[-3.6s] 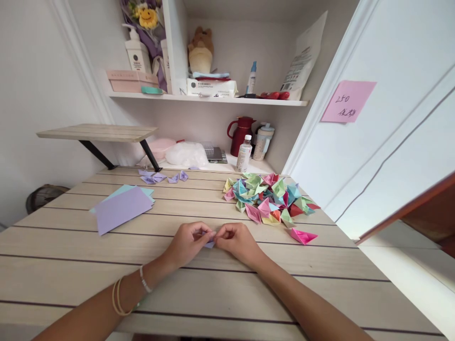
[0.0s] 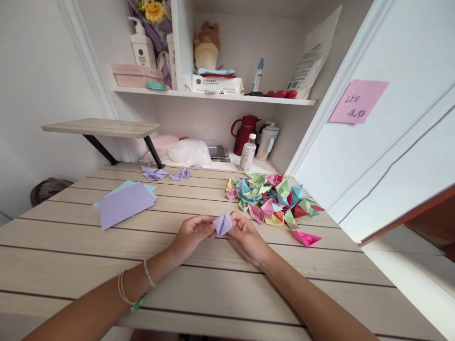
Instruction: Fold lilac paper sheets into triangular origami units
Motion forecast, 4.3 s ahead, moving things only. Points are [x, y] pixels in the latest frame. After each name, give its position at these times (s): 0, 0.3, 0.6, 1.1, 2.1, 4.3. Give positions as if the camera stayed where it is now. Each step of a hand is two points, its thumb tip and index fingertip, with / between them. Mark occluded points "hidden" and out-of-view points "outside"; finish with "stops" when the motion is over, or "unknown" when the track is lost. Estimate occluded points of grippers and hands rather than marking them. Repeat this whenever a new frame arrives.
small folded lilac origami unit: [223, 224] [224, 229] [224, 228] [222, 237] [217, 235] hidden
left hand: [215, 227]/[218, 221] [216, 230]/[217, 228] [215, 228]/[216, 224] [217, 246]/[217, 226] [219, 232]/[219, 229] unknown
right hand: [228, 227]/[233, 227] [227, 233]/[231, 228] [225, 233]/[227, 228] [222, 240]/[225, 237] [221, 236]/[214, 235] [221, 229]/[227, 201]

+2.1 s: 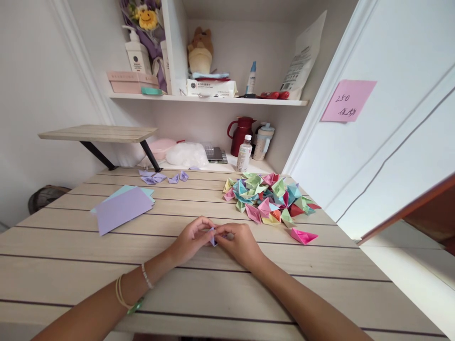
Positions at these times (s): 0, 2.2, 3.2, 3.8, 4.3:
small folded lilac origami unit: [213, 236] hidden [144, 177] stops
lilac paper sheet: [124, 210] hidden [217, 212] [217, 263] [223, 230]
right hand: [218, 237]/[211, 237] [218, 230]/[223, 203] [238, 210]/[234, 208] [226, 232]/[216, 220] [226, 223]/[231, 205]

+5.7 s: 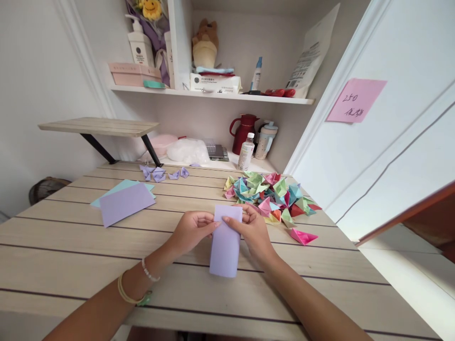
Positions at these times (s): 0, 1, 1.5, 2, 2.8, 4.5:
lilac paper sheet: [226, 241] [226, 241] [225, 241] [225, 241] [223, 236] [219, 224]
left hand: [220, 225]/[221, 227] [220, 225]/[223, 226] [220, 224]/[223, 226] [219, 224]/[223, 227] [217, 220]/[220, 221] [211, 214]/[211, 210]
right hand: [229, 220]/[233, 209] [229, 220]/[234, 210] [229, 220]/[234, 210] [230, 220]/[234, 210] [231, 217]/[231, 208] [229, 213]/[228, 226]

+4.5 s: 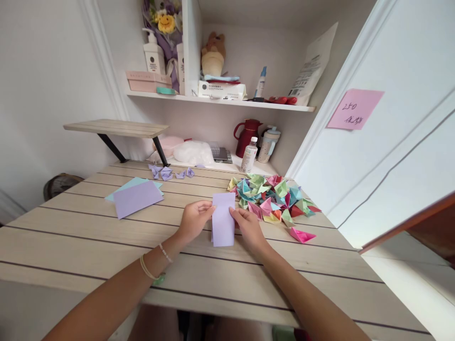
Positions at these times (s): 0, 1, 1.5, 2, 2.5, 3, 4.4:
lilac paper sheet: [223, 219] [224, 217] [222, 215] [221, 209] [218, 204] [216, 207] [221, 181]
left hand: [217, 209]/[216, 207] [217, 207]/[215, 206] [215, 206]/[214, 206] [218, 206]/[216, 209] [215, 200]/[214, 204] [215, 199]/[212, 204] [212, 194]/[208, 186]
right hand: [233, 209]/[231, 222] [232, 209]/[234, 223] [234, 207]/[234, 221] [234, 205]/[233, 218] [227, 193]/[224, 199] [232, 190]/[227, 199] [220, 190]/[231, 183]

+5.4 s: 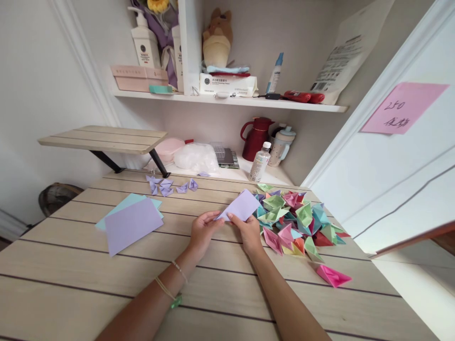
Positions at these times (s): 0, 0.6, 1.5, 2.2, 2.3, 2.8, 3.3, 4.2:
lilac paper sheet: [240, 207] [240, 207] [242, 206] [232, 204] [229, 203] stops
left hand: [224, 222]/[220, 213] [224, 221]/[220, 215] [223, 218]/[221, 214] [227, 223]/[226, 225] [226, 221]/[225, 223] [225, 220]/[223, 222] [223, 220]/[222, 222] [226, 222]/[226, 223]

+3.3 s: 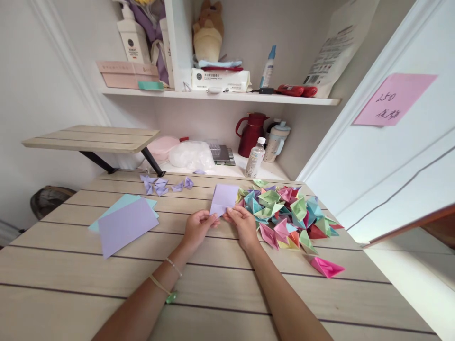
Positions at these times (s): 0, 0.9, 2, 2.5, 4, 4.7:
lilac paper sheet: [224, 200] [222, 200] [228, 199] [213, 210] [222, 203] [217, 207]
left hand: [218, 217]/[217, 219] [221, 219]/[221, 221] [214, 214]/[213, 210] [205, 209]/[203, 198] [215, 220]/[212, 209] [214, 217]/[213, 213]
right hand: [228, 212]/[229, 211] [231, 210]/[231, 213] [234, 209]/[233, 206] [219, 222]/[218, 211] [229, 211]/[230, 205] [227, 212]/[225, 210]

